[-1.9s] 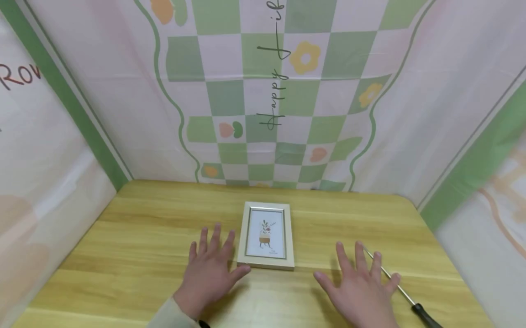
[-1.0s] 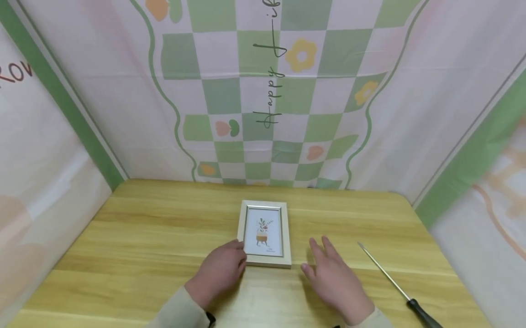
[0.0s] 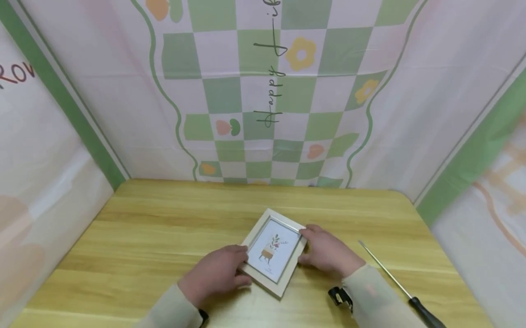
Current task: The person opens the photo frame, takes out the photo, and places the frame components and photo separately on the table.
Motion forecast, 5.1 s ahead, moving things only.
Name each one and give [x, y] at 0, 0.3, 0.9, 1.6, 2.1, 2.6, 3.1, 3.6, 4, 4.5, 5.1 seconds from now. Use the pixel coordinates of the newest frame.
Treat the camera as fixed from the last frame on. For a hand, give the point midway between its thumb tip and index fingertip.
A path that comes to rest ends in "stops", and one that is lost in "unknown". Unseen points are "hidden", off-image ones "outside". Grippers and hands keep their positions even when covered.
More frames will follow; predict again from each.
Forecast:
white photo frame: [273, 251] [274, 254] [271, 253] [272, 257] [273, 258] [274, 258] [275, 253] [283, 244] [280, 240] [279, 238] [278, 236]
left hand: [259, 275] [269, 281] [275, 297] [257, 266] [254, 272] [255, 270] [256, 265] [256, 258] [254, 233] [275, 235] [270, 238]
right hand: [310, 244] [312, 255] [314, 260] [317, 262] [317, 261] [319, 257] [319, 244] [321, 233] [319, 228] [316, 224] [314, 222]

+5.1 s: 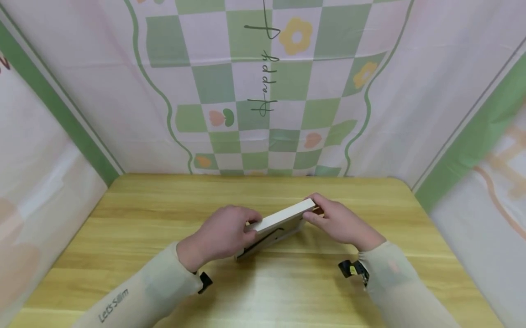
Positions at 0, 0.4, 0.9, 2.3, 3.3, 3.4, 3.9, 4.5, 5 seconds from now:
white photo frame: [276, 228] [274, 230] [271, 235] [274, 261] [273, 253] [274, 253] [271, 251] [266, 245] [265, 245]
left hand: [268, 230] [266, 227] [263, 222] [256, 244] [253, 265] [254, 264] [254, 264] [251, 264] [246, 259]
right hand: [313, 212] [311, 219] [311, 220] [315, 240] [349, 232] [356, 233] [376, 243] [400, 264] [423, 288]

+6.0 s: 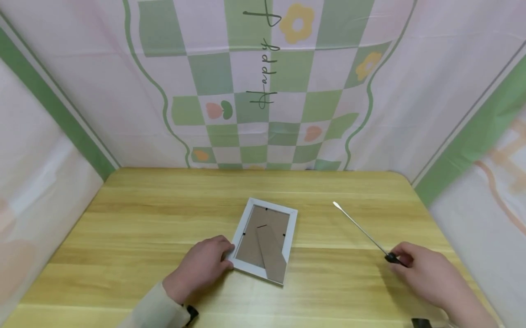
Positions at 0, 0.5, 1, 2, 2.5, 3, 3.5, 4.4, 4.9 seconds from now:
black-handled screwdriver: [381, 249] [357, 238] [346, 236] [310, 246] [305, 244] [298, 241] [297, 241] [295, 238] [291, 236]
left hand: [245, 256] [245, 257] [245, 257] [252, 249] [248, 256] stops
right hand: [399, 262] [382, 250] [376, 245] [341, 244] [336, 243] [330, 239] [330, 239] [327, 238] [323, 235]

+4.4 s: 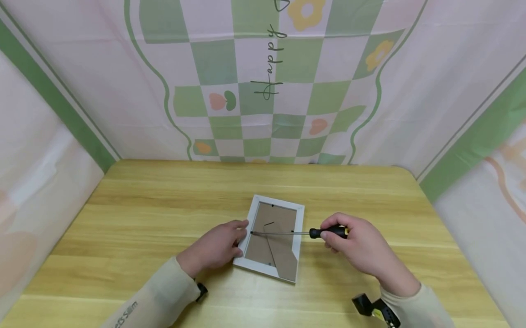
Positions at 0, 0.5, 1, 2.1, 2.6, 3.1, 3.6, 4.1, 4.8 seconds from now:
black-handled screwdriver: [302, 233] [299, 232] [294, 227] [285, 219] [280, 215] [273, 213] [281, 216] [298, 229] [351, 217]
right hand: [332, 233] [328, 230] [321, 223] [303, 210] [293, 203] [284, 197] [296, 205] [325, 229] [379, 221]

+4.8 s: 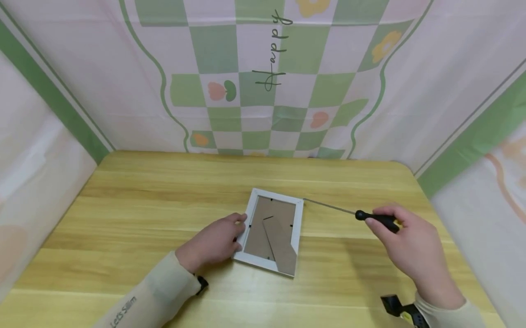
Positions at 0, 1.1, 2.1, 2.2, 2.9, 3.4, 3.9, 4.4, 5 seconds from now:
black-handled screwdriver: [352, 212] [353, 235] stops
left hand: [250, 242] [255, 245] [254, 247] [253, 247] [258, 234] stops
right hand: [380, 217] [373, 256] [305, 239] stops

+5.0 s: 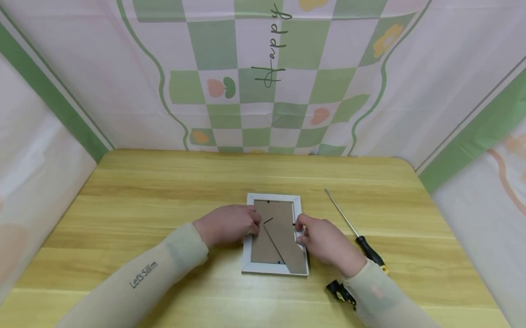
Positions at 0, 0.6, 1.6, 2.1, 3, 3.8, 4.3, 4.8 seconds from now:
white photo frame: [275, 233] [276, 231] [278, 232] [279, 235] [281, 239] [286, 244] stops
black-handled screwdriver: [355, 233] [355, 233] [355, 233] [355, 233] [347, 209] [320, 233] [310, 235] [310, 236]
left hand: [259, 233] [260, 237] [263, 221] [260, 223] [255, 231] [264, 232] [263, 239] [263, 239]
right hand: [307, 235] [309, 232] [319, 244] unknown

